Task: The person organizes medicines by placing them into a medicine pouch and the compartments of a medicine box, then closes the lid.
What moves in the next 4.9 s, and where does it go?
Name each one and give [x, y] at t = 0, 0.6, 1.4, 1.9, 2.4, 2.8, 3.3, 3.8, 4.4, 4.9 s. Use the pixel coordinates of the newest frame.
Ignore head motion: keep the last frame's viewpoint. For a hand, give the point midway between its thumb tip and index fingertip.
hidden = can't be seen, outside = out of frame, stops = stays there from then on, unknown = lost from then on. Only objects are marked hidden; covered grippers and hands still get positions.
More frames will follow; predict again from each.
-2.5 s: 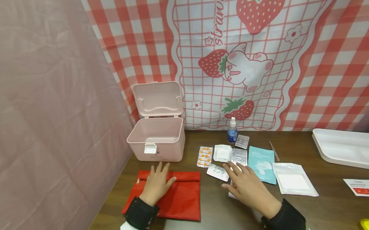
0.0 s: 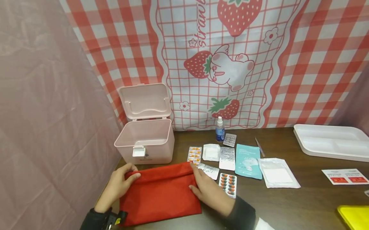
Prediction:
red fabric medicine pouch: [161, 194] [168, 182] [174, 180] [174, 179] [174, 180] [174, 179] stops
left hand: [143, 173] [146, 170] [151, 170] stops
right hand: [193, 173] [205, 162] [215, 165] [218, 168] [200, 181] [188, 183] [183, 184] [186, 182] stops

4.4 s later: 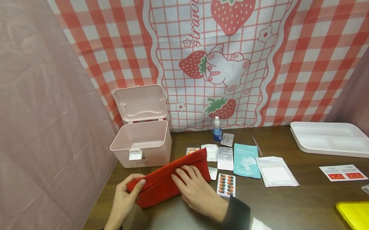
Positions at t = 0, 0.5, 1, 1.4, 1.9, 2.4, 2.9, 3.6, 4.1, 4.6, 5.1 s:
right hand: [181, 181] [181, 182] [183, 188] [186, 192] [189, 191] [202, 181] [226, 181] [227, 188] [229, 187] [230, 186] [233, 189]

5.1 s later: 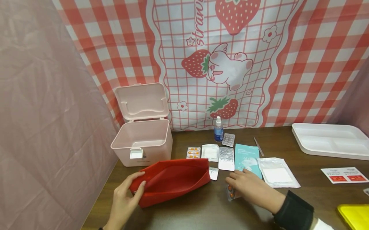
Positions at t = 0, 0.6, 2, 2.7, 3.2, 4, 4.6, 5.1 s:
blister pack of orange-green capsules: [232, 192] [220, 188] [176, 185] [181, 191] [183, 191] [187, 190] stops
right hand: [234, 190] [225, 185] [184, 182] [185, 190] [184, 185] [203, 171] [226, 162] [227, 160]

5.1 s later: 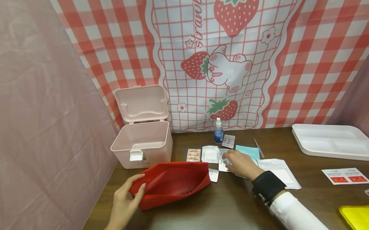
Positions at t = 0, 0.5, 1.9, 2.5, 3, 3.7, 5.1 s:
silver blister pack of red-yellow capsules: [224, 160] [222, 159] [224, 148] [227, 145] [226, 141] [201, 148] [174, 189]
right hand: [227, 162] [224, 158] [228, 153] [234, 150] [232, 143] [210, 150] [180, 185]

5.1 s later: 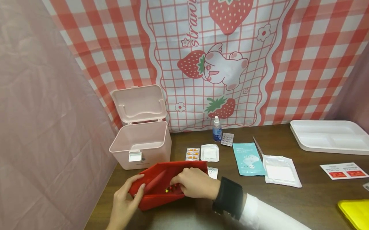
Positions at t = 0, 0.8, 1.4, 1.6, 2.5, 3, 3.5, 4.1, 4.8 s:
silver blister pack of red-yellow capsules: [172, 188] [179, 192] [185, 191] stops
right hand: [179, 184] [184, 190] [182, 187] [185, 188] [212, 176] [220, 174] [215, 173] [212, 173] [217, 168]

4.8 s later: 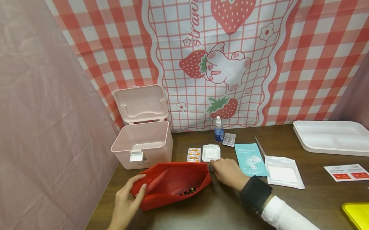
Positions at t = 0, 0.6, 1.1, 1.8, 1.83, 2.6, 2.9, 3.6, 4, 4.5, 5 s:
small silver blister pack of brown tablets: [211, 167] [214, 157] [211, 150] [190, 165] [189, 166] [177, 183] [181, 186] [187, 191] stops
right hand: [218, 168] [226, 160] [225, 155] [203, 165] [201, 167] [188, 183] [191, 183] [197, 185] [196, 183] [194, 181] [218, 167]

